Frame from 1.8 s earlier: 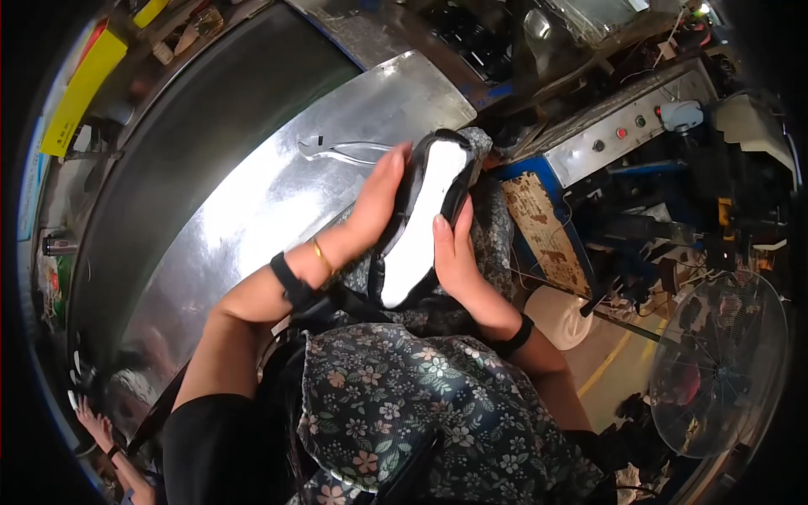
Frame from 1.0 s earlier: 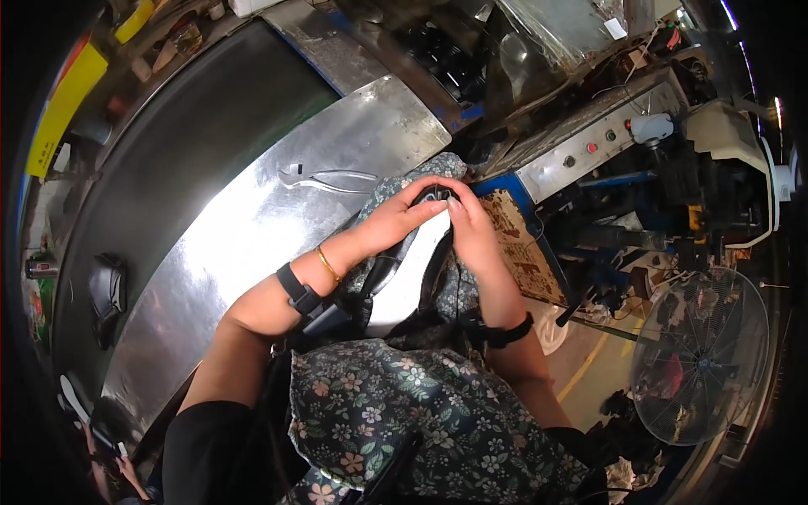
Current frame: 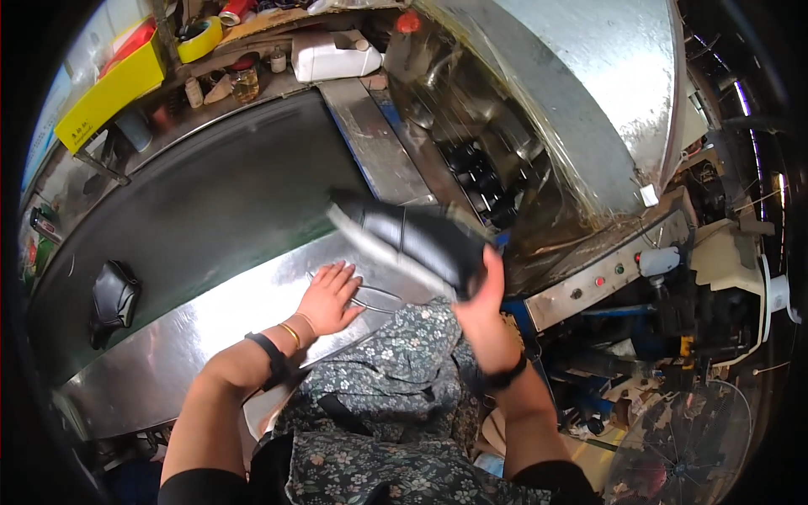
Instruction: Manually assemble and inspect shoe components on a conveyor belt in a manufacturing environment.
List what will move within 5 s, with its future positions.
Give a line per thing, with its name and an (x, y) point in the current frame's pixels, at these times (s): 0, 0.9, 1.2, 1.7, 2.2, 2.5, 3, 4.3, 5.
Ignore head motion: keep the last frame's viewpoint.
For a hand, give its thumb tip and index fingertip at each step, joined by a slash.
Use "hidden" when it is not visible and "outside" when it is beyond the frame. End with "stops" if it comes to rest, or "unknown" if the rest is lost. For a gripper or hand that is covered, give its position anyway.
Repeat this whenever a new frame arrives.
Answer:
black leather shoe with white insole: (410, 246) (408, 138) (408, 138) (408, 138) (408, 138) (408, 138) hidden hidden hidden
black leather shoe with white insole: (114, 300) (114, 300) (113, 294) (129, 267) (370, 426) (401, 416) (411, 467) (454, 403) (443, 420)
left hand: (358, 310)/(356, 282) (322, 279)/(315, 250) (109, 303)/(109, 322) (147, 286)/(142, 294) (374, 355)/(411, 378) (439, 322)/(434, 315) (475, 342)/(463, 324) (447, 350)/(448, 318) (402, 366)/(442, 319)
right hand: (491, 249)/(466, 234) (385, 363)/(380, 357) (373, 362)/(367, 357) (372, 354)/(367, 350) (548, 351)/(549, 273) (483, 349)/(488, 309) (472, 395)/(476, 357) (449, 368)/(462, 351) (425, 410)/(446, 375)

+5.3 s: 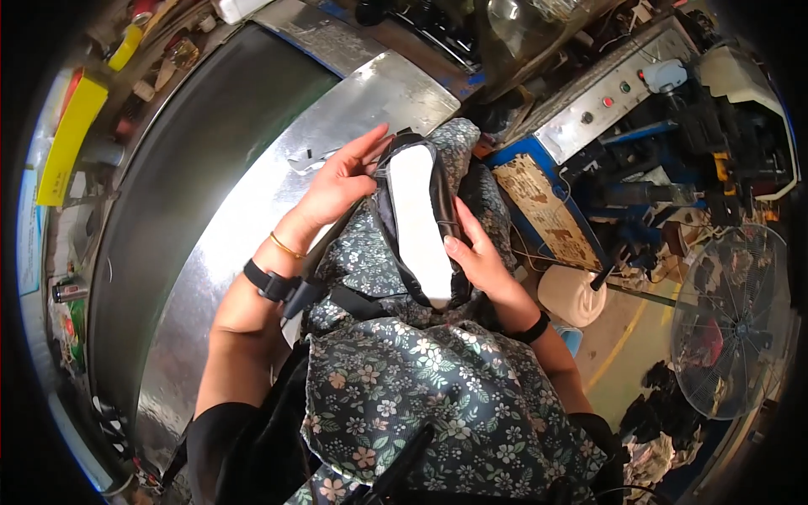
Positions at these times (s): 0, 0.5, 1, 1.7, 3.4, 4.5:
black leather shoe with white insole: (420, 221) (412, 210) (417, 208) (430, 229) (438, 53) hidden
left hand: (377, 194)/(390, 131) (397, 163)/(379, 179) (384, 178)/(382, 156) (455, 152)/(464, 142) (286, 207)/(275, 185) (285, 199)/(272, 173)
right hand: (444, 240)/(449, 199) (415, 222)/(442, 190) (423, 232)/(448, 190) (463, 142)/(442, 144) (463, 44)/(454, 47) (400, 74)/(422, 65)

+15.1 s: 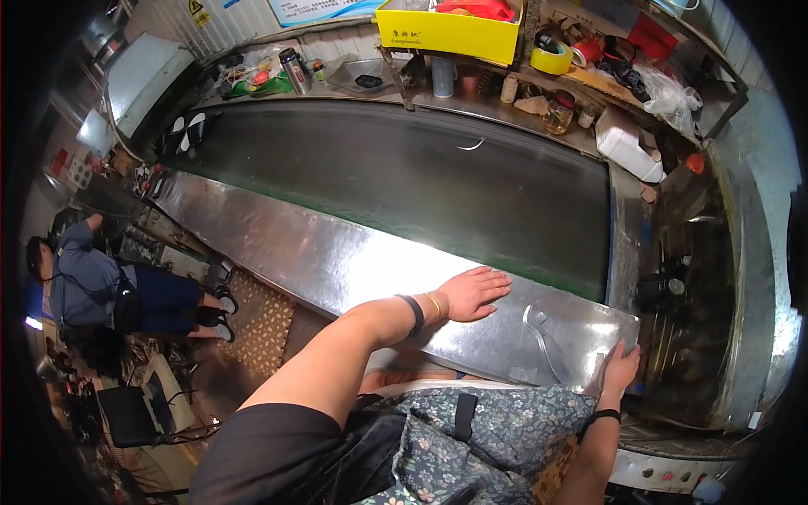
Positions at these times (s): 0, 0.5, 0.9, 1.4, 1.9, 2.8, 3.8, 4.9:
right hand: (624, 342)/(639, 345) (627, 346)/(642, 349) (624, 342)/(640, 346) (623, 340)/(637, 344) (640, 379)/(654, 377) (630, 418)/(643, 424) (615, 422)/(631, 423) (631, 361)/(640, 364)

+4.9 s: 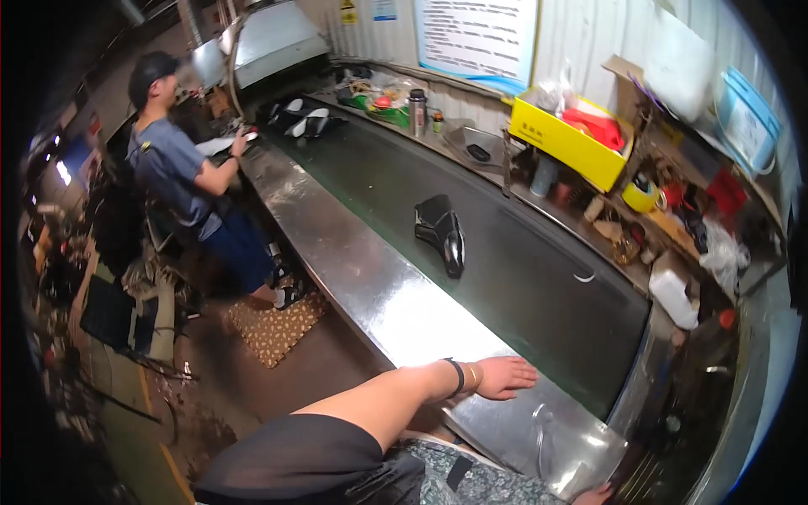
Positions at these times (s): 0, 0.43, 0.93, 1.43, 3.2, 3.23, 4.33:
black leather shoe with white insole: (441, 232) (441, 232) (441, 232) (441, 232) (488, 270) (496, 280) outside
left hand: (513, 396)/(534, 384) (513, 398)/(534, 384) (514, 397)/(535, 384) (516, 398)/(537, 385) (481, 286)/(462, 246) (485, 291)/(472, 257) outside
right hand: (608, 482)/(614, 487) (591, 447)/(621, 429) (516, 445)/(540, 421) (517, 445)/(541, 423) (516, 493)/(530, 489) (516, 493)/(530, 489) outside

